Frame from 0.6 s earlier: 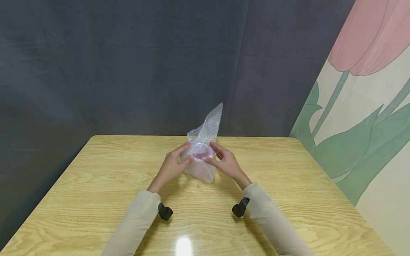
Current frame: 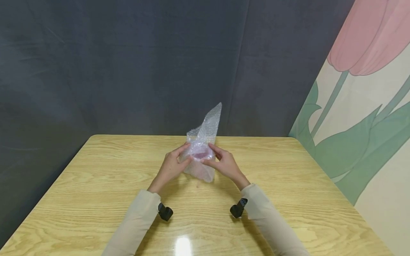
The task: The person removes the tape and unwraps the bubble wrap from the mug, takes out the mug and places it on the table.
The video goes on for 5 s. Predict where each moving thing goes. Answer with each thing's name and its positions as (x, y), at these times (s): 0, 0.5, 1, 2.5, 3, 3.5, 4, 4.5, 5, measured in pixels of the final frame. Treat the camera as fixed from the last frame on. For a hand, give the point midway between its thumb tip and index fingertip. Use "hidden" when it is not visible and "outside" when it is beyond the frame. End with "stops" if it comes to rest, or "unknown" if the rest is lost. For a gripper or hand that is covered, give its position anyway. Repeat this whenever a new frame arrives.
left hand: (196, 150) (196, 150) (195, 149) (189, 144) (186, 143) (183, 142) stops

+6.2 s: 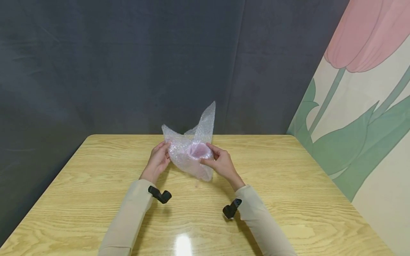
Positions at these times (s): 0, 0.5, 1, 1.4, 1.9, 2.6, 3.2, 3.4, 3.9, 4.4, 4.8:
left hand: (175, 141) (176, 140) (175, 140) (175, 140) (175, 139) (171, 137) (171, 137) (173, 138) (179, 143) (187, 149) (191, 152)
right hand: (208, 152) (208, 152) (208, 151) (207, 150) (208, 152) (205, 156) (206, 158) stops

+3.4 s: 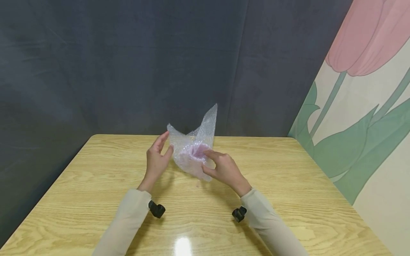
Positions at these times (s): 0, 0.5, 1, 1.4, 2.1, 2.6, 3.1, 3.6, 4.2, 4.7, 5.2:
left hand: (175, 139) (182, 144) (189, 150) (193, 153) (196, 155) stops
right hand: (207, 159) (208, 160) (208, 160) (208, 161) (208, 159) (208, 159) (211, 158) (214, 155) (218, 154) (219, 154) (212, 155)

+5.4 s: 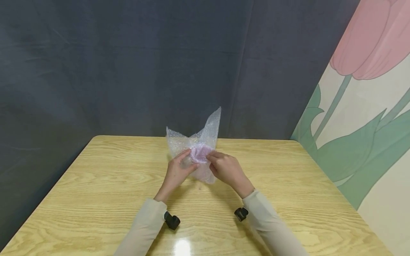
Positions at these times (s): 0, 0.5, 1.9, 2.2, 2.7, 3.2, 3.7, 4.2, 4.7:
right hand: (213, 160) (213, 159) (218, 154) (215, 156) (212, 157) (214, 158) (215, 155) (216, 153) (218, 150)

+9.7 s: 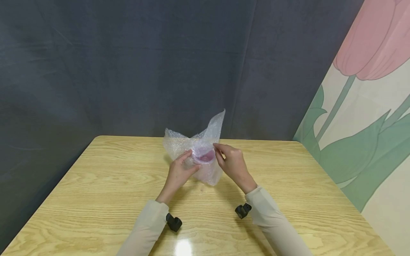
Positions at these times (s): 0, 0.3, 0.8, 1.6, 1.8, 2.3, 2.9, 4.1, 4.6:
right hand: (219, 148) (221, 147) (222, 147) (225, 146) (226, 146) (228, 145) (232, 145) (242, 146) (245, 147)

